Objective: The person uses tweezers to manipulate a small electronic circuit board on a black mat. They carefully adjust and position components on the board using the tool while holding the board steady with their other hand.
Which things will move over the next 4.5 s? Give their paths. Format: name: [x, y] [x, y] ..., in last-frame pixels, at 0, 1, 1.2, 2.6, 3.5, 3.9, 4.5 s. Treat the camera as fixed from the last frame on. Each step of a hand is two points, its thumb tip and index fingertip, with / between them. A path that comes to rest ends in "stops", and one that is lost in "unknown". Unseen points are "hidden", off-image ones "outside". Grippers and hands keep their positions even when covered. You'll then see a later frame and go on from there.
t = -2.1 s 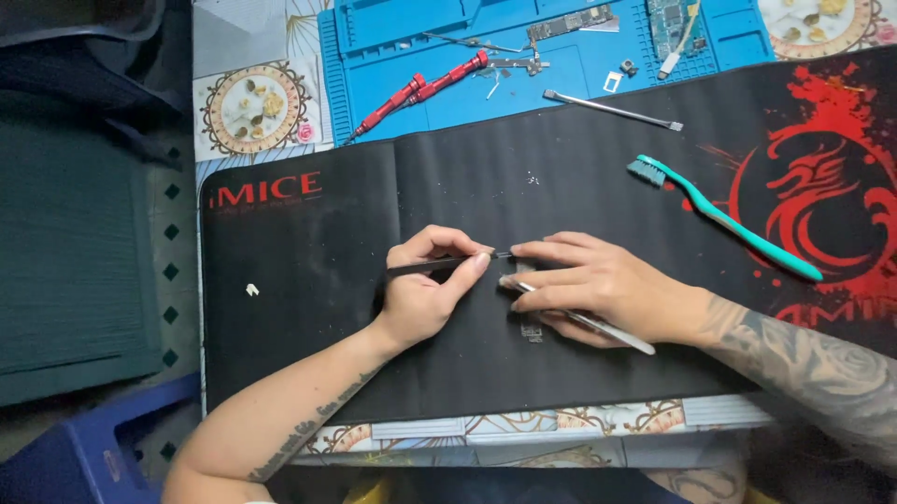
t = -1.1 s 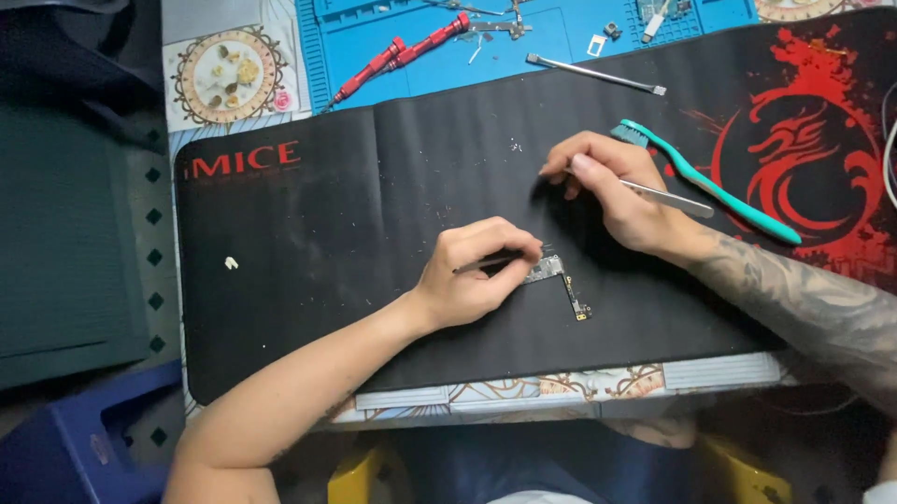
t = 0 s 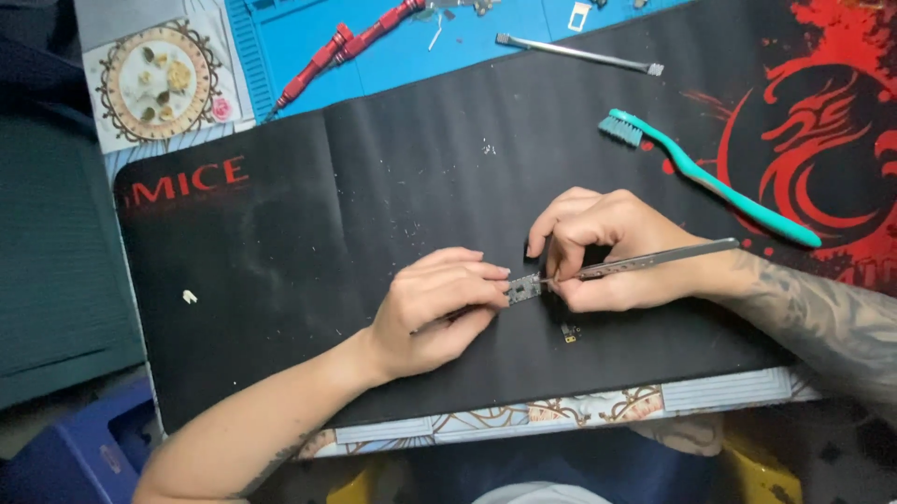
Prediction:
silver scalpel-like precision tool: [641, 262] [626, 283] [631, 284] [630, 293] [628, 289] [630, 297] [626, 301]
right hand: [548, 285]/[567, 289] [545, 285]/[561, 300] [546, 285]/[566, 301] [550, 285]/[569, 300] [548, 290]/[564, 305] [546, 298]/[567, 312] [544, 299]/[568, 315]

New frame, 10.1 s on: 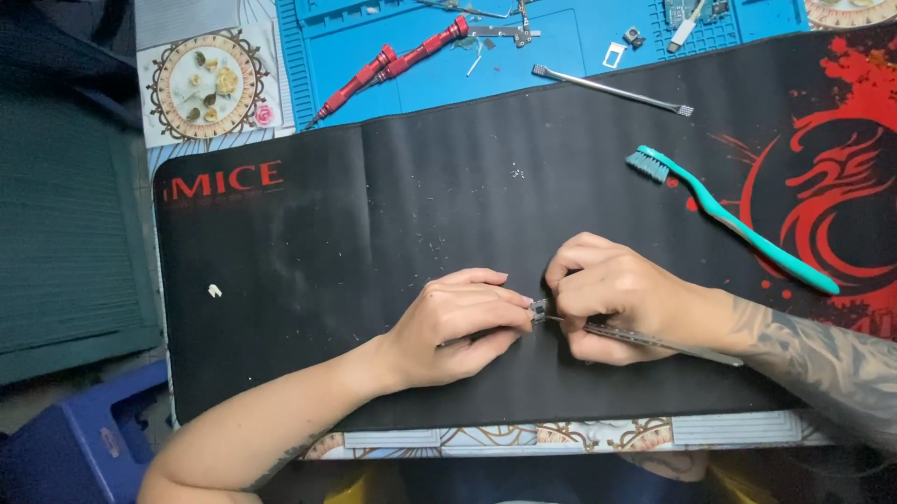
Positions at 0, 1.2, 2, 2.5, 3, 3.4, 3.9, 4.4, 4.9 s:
small phone circuit board: [537, 309] [536, 311] [535, 314] [539, 319] [535, 364] [537, 342] stops
black tweezers: [475, 336] [477, 335] [475, 327] [478, 332] [477, 356] [466, 311] [454, 324] [458, 331] [461, 332]
silver scalpel-like precision tool: [643, 340] [646, 342] [645, 299] [638, 303] [600, 313] [626, 278] [629, 300] [628, 314] [634, 308]
left hand: [516, 324]/[535, 326] [516, 326]/[535, 328] [516, 317]/[533, 316] [517, 318]/[537, 319] [523, 337]/[541, 332] [514, 302]/[515, 299] [494, 323]/[507, 337] [499, 323]/[522, 336] [502, 326]/[524, 338]
right hand: [557, 328]/[585, 342] [562, 328]/[587, 344] [560, 302]/[571, 309] [554, 295]/[555, 303] [545, 306]/[533, 294] [568, 256]/[543, 262] [548, 301]/[556, 301] [556, 314]/[566, 324] [558, 316]/[569, 326]

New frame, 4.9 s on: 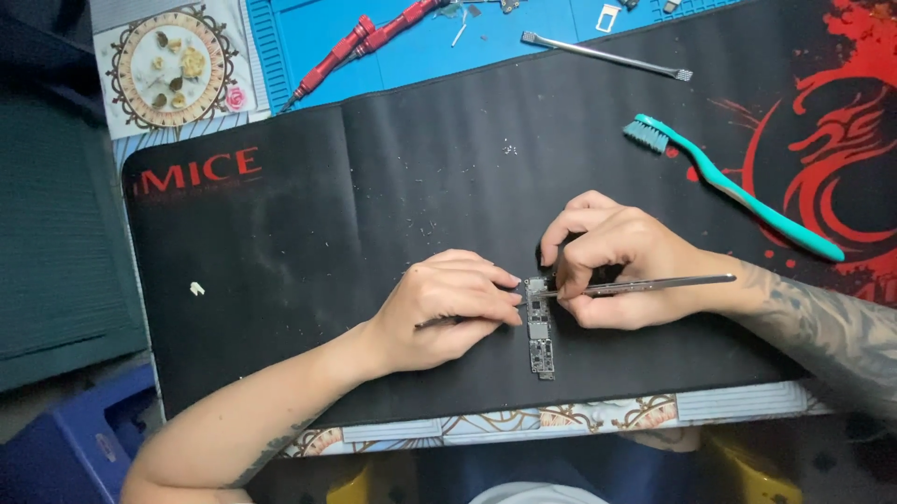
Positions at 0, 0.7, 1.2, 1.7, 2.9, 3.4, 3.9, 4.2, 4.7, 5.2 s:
right hand: [558, 298]/[569, 307] [557, 296]/[571, 307] [556, 295]/[571, 307] [557, 295]/[571, 308] [558, 295]/[572, 307] [559, 297]/[573, 307] [558, 295]/[571, 305] [560, 295]/[572, 308] [560, 297]/[572, 309] [564, 298]/[589, 305]

